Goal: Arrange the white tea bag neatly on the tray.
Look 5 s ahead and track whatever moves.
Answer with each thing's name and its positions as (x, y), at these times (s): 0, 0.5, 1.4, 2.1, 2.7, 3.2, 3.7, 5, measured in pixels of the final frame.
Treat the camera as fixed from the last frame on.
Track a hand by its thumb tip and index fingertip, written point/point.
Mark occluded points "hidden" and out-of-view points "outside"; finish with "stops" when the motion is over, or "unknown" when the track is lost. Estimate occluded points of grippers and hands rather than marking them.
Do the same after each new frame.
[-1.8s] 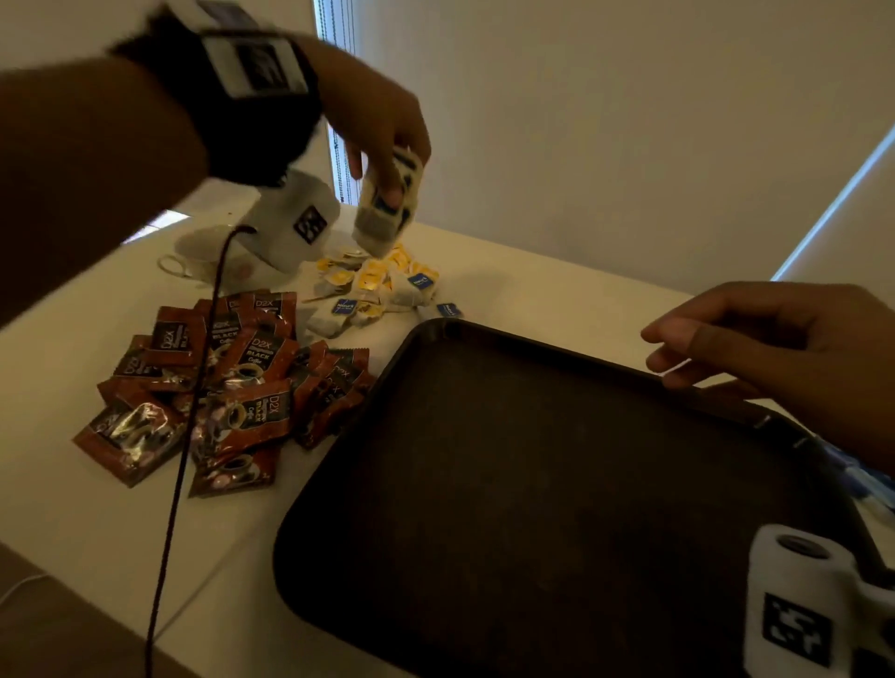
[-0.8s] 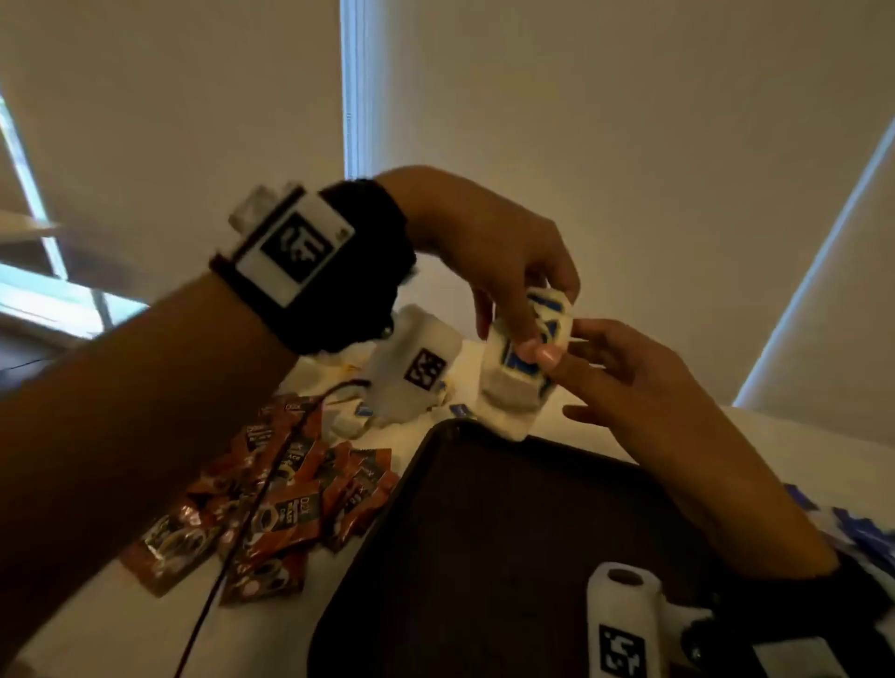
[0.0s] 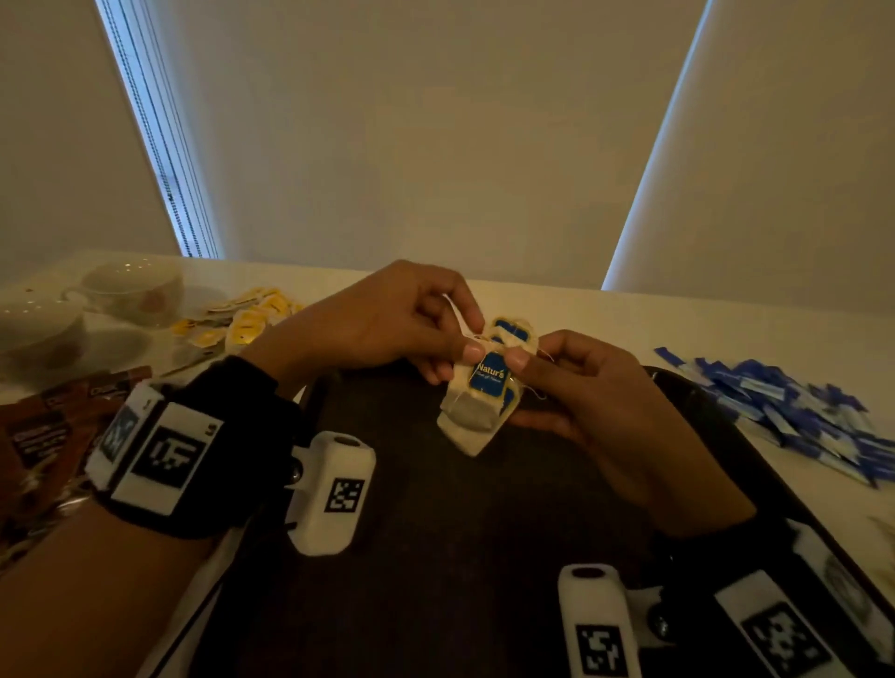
bunch of white tea bags: (491, 384) (518, 385) (502, 417) (538, 374) (532, 377) (528, 377) (519, 383) (546, 353)
white tea bag with blue tag: (480, 391) (482, 403) (488, 384) (351, 386) (358, 370) stops
white tea bag with blue tag: hidden hidden hidden (549, 409) (550, 413) (543, 415) (512, 424) (342, 400)
left hand: (486, 353)/(484, 326) (481, 381)/(481, 355) (478, 358)/(488, 338) (353, 364)/(363, 353) (359, 335)/(367, 316) (529, 379)/(523, 356) (525, 400)/(504, 364) (341, 386)/(340, 371)
right hand: (514, 356)/(520, 364) (527, 354)/(546, 371) (519, 375)/(506, 362) (554, 354)/(553, 347) (545, 358)/(542, 349) (537, 359)/(532, 350) (529, 368)/(525, 362) (560, 343)/(564, 345)

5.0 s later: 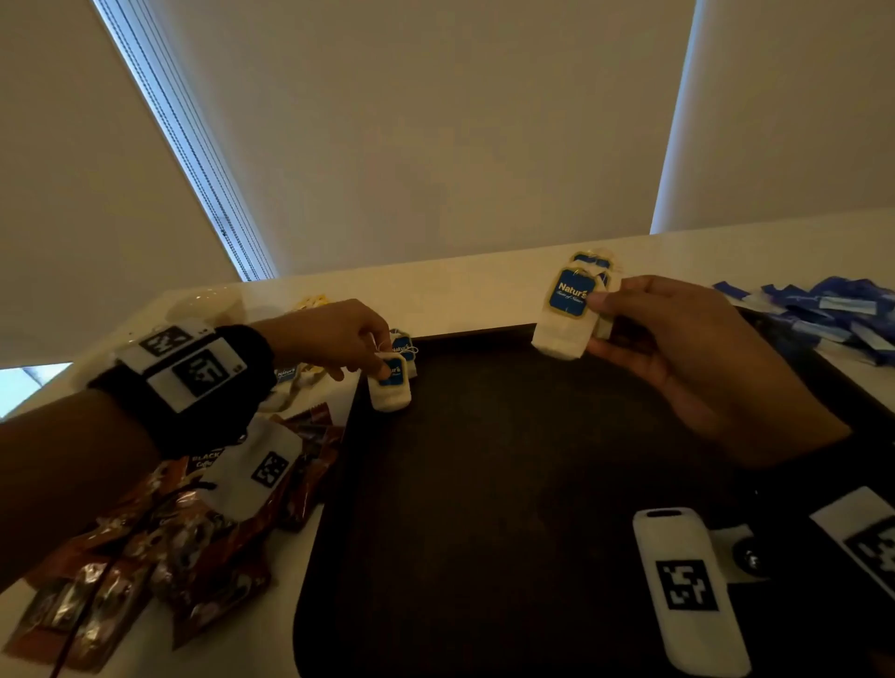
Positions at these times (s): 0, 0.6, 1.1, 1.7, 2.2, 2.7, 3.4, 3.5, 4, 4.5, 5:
bunch of white tea bags: (579, 303) (580, 305) (565, 314) (540, 335) (558, 329) (558, 328) (554, 331) (553, 332) (538, 344) (526, 340) (460, 306)
white tea bag with blue tag: (390, 382) (394, 376) (385, 362) stops
white tea bag with blue tag: (566, 312) (569, 312) (562, 319) (531, 343) (473, 306) (383, 402) (377, 386) stops
left hand: (391, 371)/(388, 357) (405, 398)/(432, 366) (452, 340)/(460, 303) (529, 325)/(513, 316) (458, 297)/(443, 290) (394, 380)/(386, 366) (390, 374)/(388, 345) (385, 392)/(394, 361) (444, 365)/(439, 346) (548, 322)/(518, 308) (459, 297)/(457, 264)
right hand: (591, 291)/(596, 291) (593, 290)/(599, 291) (580, 299)/(580, 295) (550, 305)/(539, 314) (572, 295)/(555, 309) (576, 295)/(563, 304) (568, 299)/(555, 309) (567, 299)/(554, 309) (552, 310)/(542, 325) (535, 299)/(530, 317) (464, 275)/(449, 280)

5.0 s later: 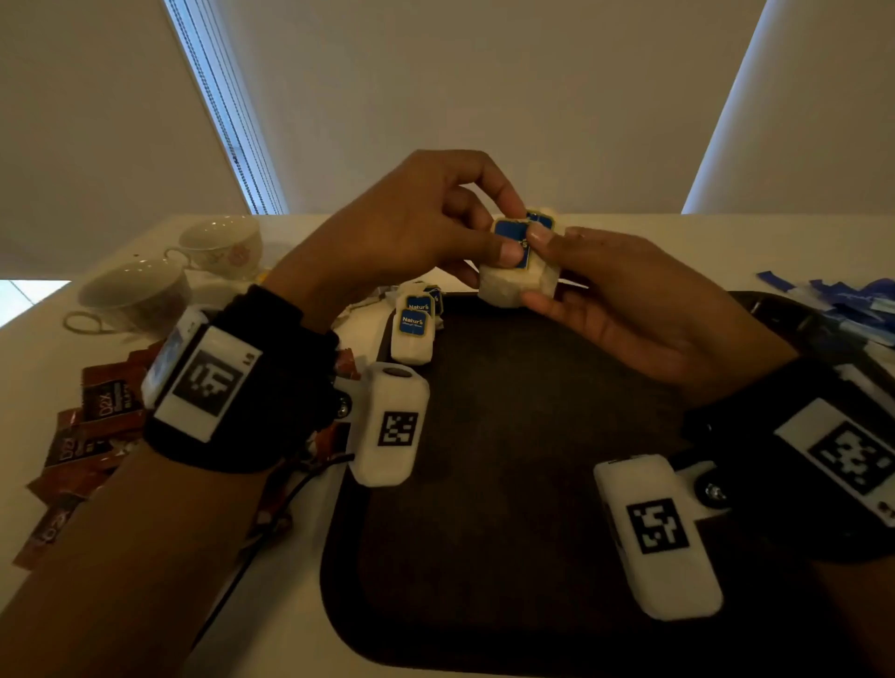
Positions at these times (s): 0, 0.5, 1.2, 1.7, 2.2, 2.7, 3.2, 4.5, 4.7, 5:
bunch of white tea bags: (522, 261) (554, 280) (564, 278) (565, 278) (576, 274) (568, 281) (564, 286) (537, 312) stops
white tea bag with blue tag: (509, 266) (520, 287) (517, 291) (502, 276) (409, 385) (411, 354) (413, 359) (415, 344) stops
white tea bag with blue tag: hidden hidden hidden (560, 272) (572, 270) (566, 276) (560, 281) (523, 308) (484, 295) (424, 388)
left hand: (524, 250)/(524, 214) (525, 274)/(532, 230) (549, 275)/(539, 238) (504, 250)/(505, 238) (419, 365)/(415, 355) (417, 334)/(415, 306) (411, 348)/(425, 347) (518, 280)/(513, 271) (480, 268)/(475, 263) (432, 357)/(427, 356)
right hand: (535, 226)/(509, 232) (562, 258)/(544, 259) (556, 271)/(542, 262) (566, 265)/(551, 257) (578, 260)/(562, 254) (569, 264)/(557, 258) (564, 273)/(557, 267) (553, 291)/(538, 293) stops

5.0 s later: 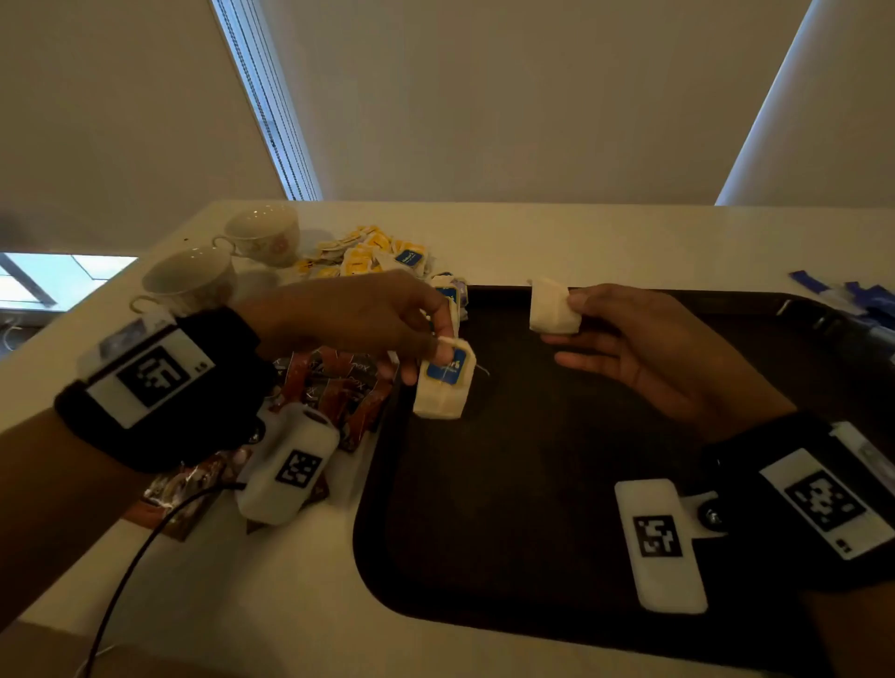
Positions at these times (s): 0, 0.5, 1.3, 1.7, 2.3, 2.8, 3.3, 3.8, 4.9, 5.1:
bunch of white tea bags: (554, 308) (556, 317) (445, 370) (426, 391) (432, 399) (426, 382) (426, 382) (426, 382) hidden hidden
white tea bag with blue tag: (445, 379) (433, 366) (435, 355) stops
white tea bag with blue tag: hidden hidden hidden hidden (327, 315) (327, 315) (320, 317) (378, 270) (426, 403) (425, 401)
left hand: (453, 350)/(449, 350) (440, 346)/(430, 331) (464, 335)/(463, 340) (439, 350)/(440, 345) (439, 399)/(457, 384) (349, 295)/(321, 296) (336, 303)/(320, 299) (387, 263)/(371, 254) (423, 413)/(439, 392) (419, 372)/(431, 354)
right hand: (569, 296)/(552, 295) (567, 311)/(552, 287) (548, 320)/(539, 305) (556, 314)/(546, 302) (558, 313)/(546, 301) (559, 314)/(545, 303) (561, 313)/(546, 303) (561, 313)/(546, 303) (595, 289)/(585, 286) (623, 272)/(613, 268)

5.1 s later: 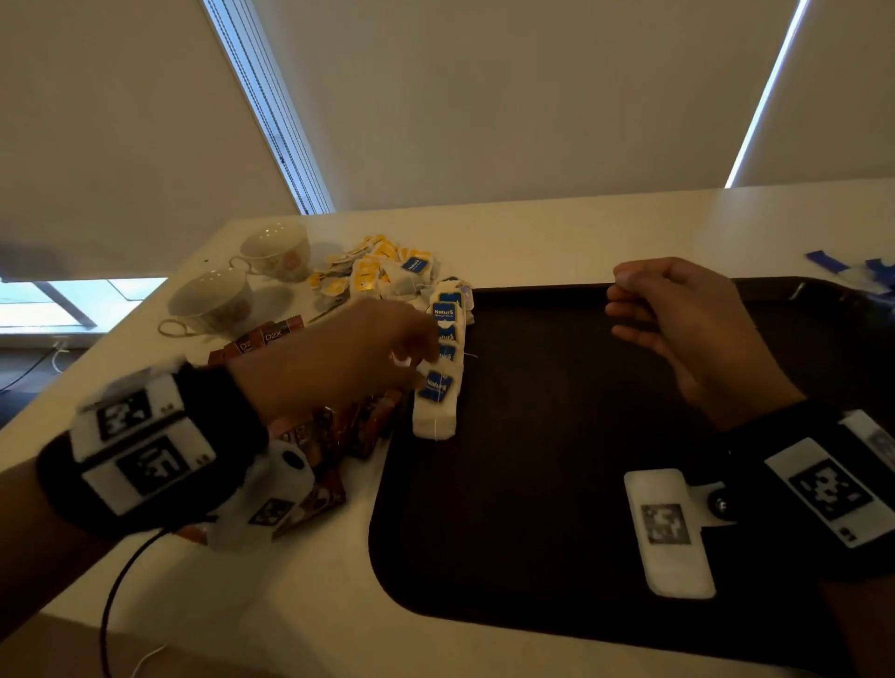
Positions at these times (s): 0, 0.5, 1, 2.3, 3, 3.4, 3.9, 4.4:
white tea bag with blue tag: (410, 271) (412, 270) (413, 270) (578, 265) (609, 245) (625, 254) (617, 245) (615, 260)
left hand: (426, 378)/(437, 360) (423, 262)/(386, 266) (415, 281)/(385, 283) (578, 249)/(582, 234) (617, 341)/(617, 355) (595, 325)/(592, 330) (602, 350)/(610, 357) (593, 297)/(617, 300)
right hand: (621, 269)/(611, 265) (617, 275)/(604, 275) (615, 279)/(602, 278) (590, 257)/(561, 261) (625, 222)/(611, 222) (637, 221)/(621, 226) (635, 218)/(618, 217) (621, 227)/(604, 227)

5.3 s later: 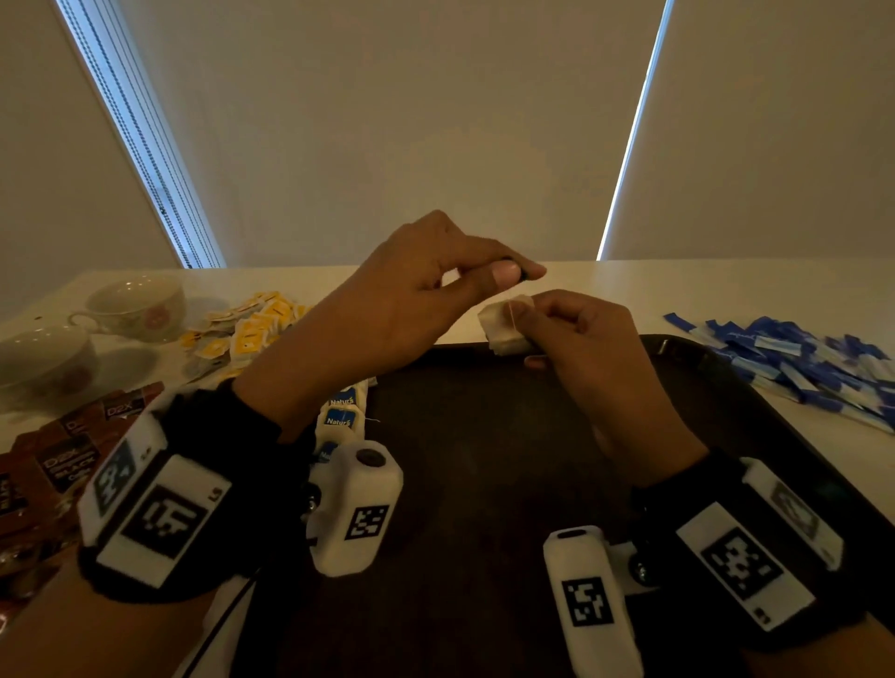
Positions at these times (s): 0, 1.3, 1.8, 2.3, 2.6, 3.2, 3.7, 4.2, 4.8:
white tea bag with blue tag: (508, 326) (491, 321) (489, 325) (493, 316) (489, 317) (491, 333) (492, 325) (449, 332) (327, 513)
left hand: (521, 256)/(557, 253) (476, 292)/(474, 282) (486, 294)/(484, 287) (481, 283)/(475, 277) (472, 279)/(467, 272) (497, 292)/(502, 289) (498, 284)/(497, 289) (456, 299)/(456, 305) (351, 477)/(343, 473)
right hand: (512, 297)/(500, 306) (515, 298)/(501, 296) (500, 311)/(489, 295) (521, 280)/(485, 292) (522, 280)/(490, 292) (508, 288)/(481, 306) (481, 328)/(467, 309) (471, 328)/(453, 344) (497, 302)/(468, 336)

